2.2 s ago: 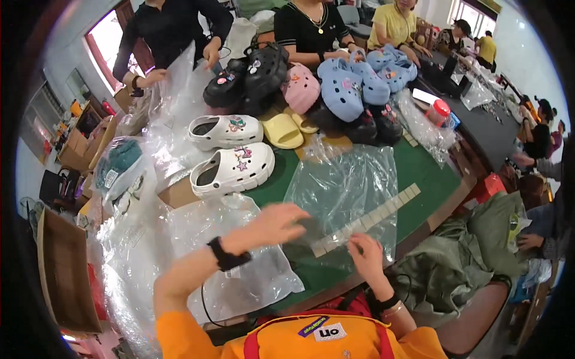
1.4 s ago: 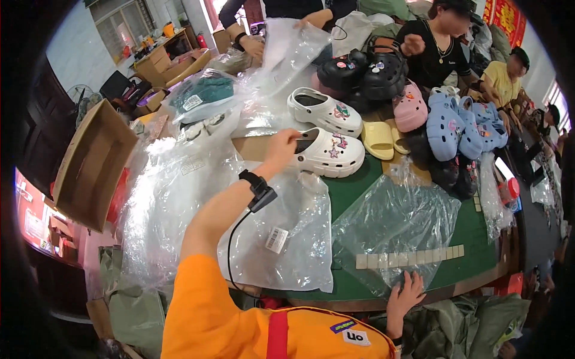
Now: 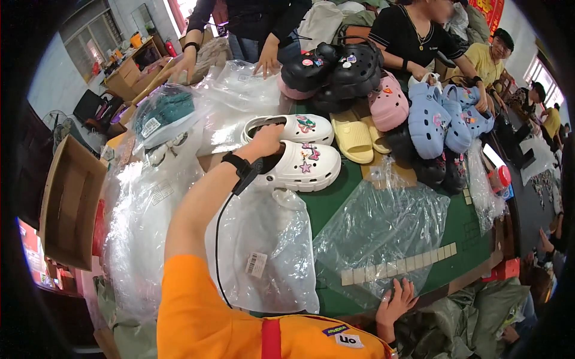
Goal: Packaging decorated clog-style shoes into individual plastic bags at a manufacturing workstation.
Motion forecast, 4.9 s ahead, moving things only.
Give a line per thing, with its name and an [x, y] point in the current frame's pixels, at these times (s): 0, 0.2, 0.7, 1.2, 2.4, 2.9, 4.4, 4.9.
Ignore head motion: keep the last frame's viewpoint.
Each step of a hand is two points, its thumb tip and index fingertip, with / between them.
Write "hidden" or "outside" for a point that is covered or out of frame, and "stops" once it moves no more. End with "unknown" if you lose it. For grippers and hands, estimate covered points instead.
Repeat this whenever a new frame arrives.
white clog with pink star charm: [298, 166] [299, 166] [353, 170] [344, 176] [344, 176] [344, 176] hidden hidden
white clog with green charms: [289, 129] [295, 128] [360, 127] [357, 135] stops
frosted plastic zip bag: [241, 99] [241, 99] [241, 99] [241, 99] [239, 90] [216, 95] [342, 221] [393, 258]
left hand: [282, 143]/[282, 130] [283, 140]/[286, 136] [341, 144]/[348, 140] [298, 129]/[302, 125] [218, 110]/[223, 113] [166, 72]/[166, 72] [379, 98]/[378, 95] [363, 134]/[366, 131]
right hand: [389, 292]/[396, 282] [391, 291]/[397, 281] [389, 292]/[395, 282] [393, 291]/[399, 281] [395, 289]/[401, 280] [393, 287]/[400, 277] [401, 287]/[442, 261] [429, 290]/[426, 287]

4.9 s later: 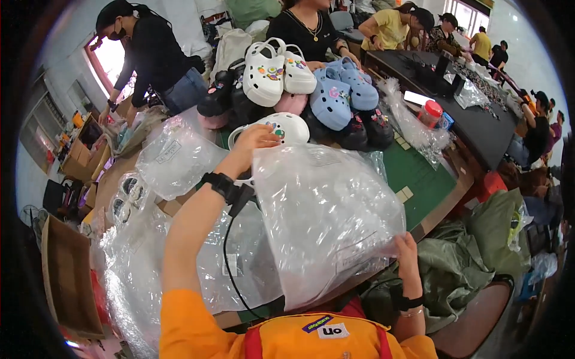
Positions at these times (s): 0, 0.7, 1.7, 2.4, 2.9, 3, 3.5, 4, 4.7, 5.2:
white clog with pink star charm: hidden [271, 170] [234, 226] [236, 226] [240, 226] [240, 225] [237, 225] [245, 196] [236, 199] [236, 199]
white clog with green charms: [274, 130] [271, 134] [203, 201] [209, 199] [213, 203] [214, 202] [202, 202] [222, 164] [212, 187] [212, 187]
frosted plastic zip bag: [325, 215] [327, 210] [326, 211] [326, 206] [334, 206] [336, 205] [332, 205] [338, 189] [350, 184] [346, 186]
white clog with butterfly and daisy charms: [263, 75] [263, 75] [263, 75] [263, 75] [263, 75] [263, 75] [263, 75] [263, 75] [263, 77] [219, 75]
left hand: [267, 131]/[271, 128] [262, 153]/[257, 151] [217, 215]/[210, 218] [203, 220]/[202, 219] [218, 221]/[210, 203] [219, 220]/[210, 203] [218, 218]/[210, 219] [223, 186]/[221, 184] [258, 81]/[243, 90] [189, 99]/[201, 90]
right hand: [398, 237]/[394, 236] [386, 264]/[392, 245] [374, 266]/[379, 245] [366, 261]/[367, 253] [367, 261]/[368, 259] [369, 257]/[369, 255] [365, 263]/[364, 260] [359, 253]/[361, 250] stops

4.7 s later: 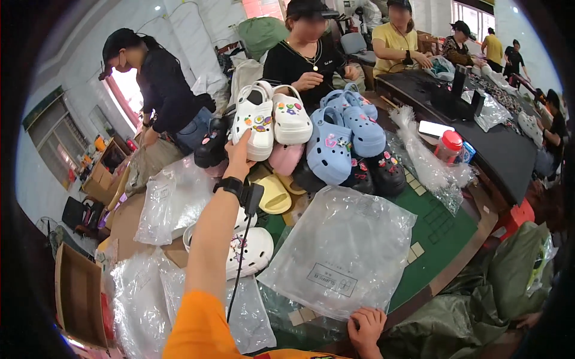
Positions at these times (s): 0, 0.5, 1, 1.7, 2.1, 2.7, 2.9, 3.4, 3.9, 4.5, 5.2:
white clog with butterfly and daisy charms: [253, 124] [196, 135] [149, 189] [225, 323] [224, 329] [223, 336] [250, 342] [289, 342] [289, 342] [289, 342] [293, 347]
white clog with purple flower charm: [291, 117] [291, 117] [236, 243] [255, 287] [255, 287] [255, 287] [255, 287] [255, 287] [256, 288] [254, 273] [268, 312]
left hand: [247, 130]/[237, 138] [171, 160]/[184, 148] [123, 207]/[135, 194] [227, 350]/[230, 340] [195, 324]/[197, 314] [189, 312]/[195, 314] [202, 318]/[209, 316] [250, 349]/[248, 333] [239, 325]/[242, 314] [246, 296]/[249, 288] [287, 335]/[281, 324]
right hand: [352, 320]/[356, 317] [353, 317]/[357, 314] [359, 311]/[360, 309] [359, 311]/[361, 309] [360, 309]/[363, 305] [358, 310]/[360, 308] stops

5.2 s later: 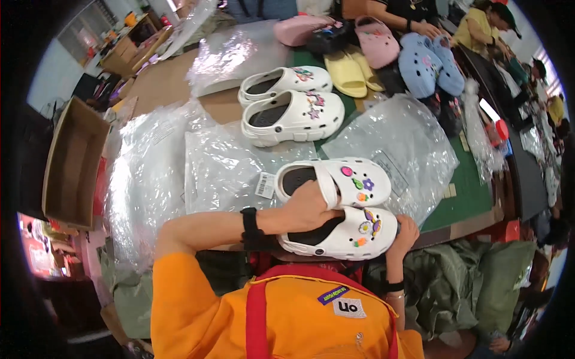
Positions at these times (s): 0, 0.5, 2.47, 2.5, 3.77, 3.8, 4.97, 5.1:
white clog with pink star charm: [293, 118] [293, 118] [329, 251] [330, 248] [359, 191] [359, 191] [428, 191] [439, 170]
white clog with green charms: [286, 83] [286, 83] [361, 196] [363, 194] [332, 151] [332, 151] [394, 141] [403, 121]
frosted plastic zip bag: [400, 153] [401, 160] [406, 146] [406, 145] [404, 156] [405, 157] [412, 150] [417, 143]
white clog with butterfly and daisy charms: [341, 233] [208, 145] [195, 141] stops
white clog with purple flower charm: [334, 183] [175, 129] [166, 145] stops
left hand: [341, 217]/[339, 203] [183, 146]/[179, 149] [329, 226]/[347, 211] [331, 225]/[349, 210] [327, 125]/[333, 111] [326, 127]/[331, 113] [370, 100]/[372, 101] [379, 91]/[381, 90]
right hand: [392, 224]/[397, 219] [397, 219]/[400, 217] [398, 212]/[416, 191] [398, 213]/[417, 192] [375, 223]/[389, 216] [371, 222]/[382, 216] [435, 201]/[429, 193] [453, 191]/[446, 197]

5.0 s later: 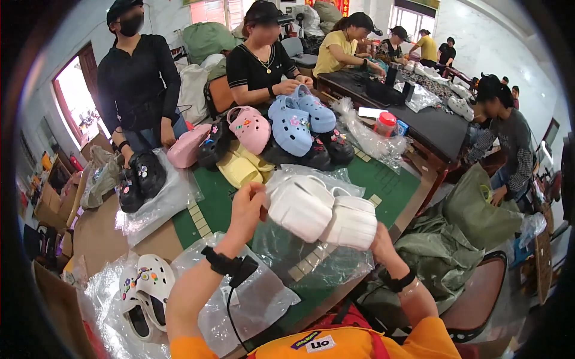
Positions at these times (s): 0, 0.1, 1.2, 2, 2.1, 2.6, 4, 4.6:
white clog with pink star charm: [350, 223] [347, 202] [322, 190] [310, 210] [312, 211] [318, 216] [335, 230] [327, 231]
white clog with green charms: [301, 206] [299, 187] [274, 185] [260, 212] [270, 216] [279, 224] [289, 214] [290, 217]
frosted plastic zip bag: [319, 202] [320, 195] [296, 177] [282, 194] [288, 201] [298, 204] [301, 237] [304, 234]
left hand: [263, 192]/[265, 190] [265, 181]/[267, 179] [217, 135]/[217, 128] [218, 140]/[217, 132] [306, 148]/[302, 124] [353, 158]/[343, 147] [233, 230]/[233, 230] [272, 241]/[261, 225]
right hand: [362, 224]/[355, 220] [371, 204]/[369, 212] [381, 134]/[374, 130] [365, 134]/[363, 137] [361, 139]/[351, 137] [364, 149]/[358, 151] [363, 253]/[360, 251] [343, 256]/[345, 250]

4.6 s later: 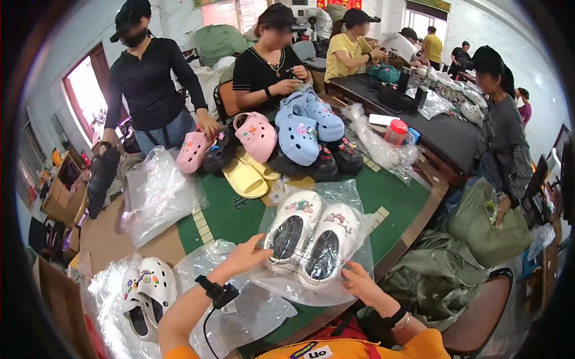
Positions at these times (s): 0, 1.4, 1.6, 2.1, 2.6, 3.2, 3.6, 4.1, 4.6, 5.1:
white clog with pink star charm: [329, 245] [333, 243] [331, 245] [325, 249] [327, 244] [236, 232] [120, 205] [107, 224] [112, 227] [118, 231]
white clog with green charms: [292, 229] [298, 216] [296, 218] [287, 223] [290, 218] [195, 224] [107, 210] [90, 224] [96, 227] [106, 232]
frosted plastic zip bag: [305, 247] [314, 240] [313, 241] [312, 240] [314, 241] [243, 229] [133, 207] [105, 226] [109, 230] [109, 230]
left hand: [272, 253]/[263, 236] [317, 237]/[302, 228] [315, 234]/[305, 228] [319, 232]/[307, 225] [317, 228]/[310, 228] [236, 208]/[230, 210] [124, 210]/[126, 210] [94, 226]/[93, 230] [141, 211]/[142, 208] [287, 270]/[292, 247]
right hand: [344, 271]/[348, 264] [328, 288]/[334, 268] [333, 286]/[335, 269] [340, 274]/[337, 262] [350, 266]/[335, 266] [339, 272]/[335, 262] [327, 283]/[332, 264] [331, 286]/[330, 267] [326, 289]/[328, 271] [349, 277]/[358, 256]

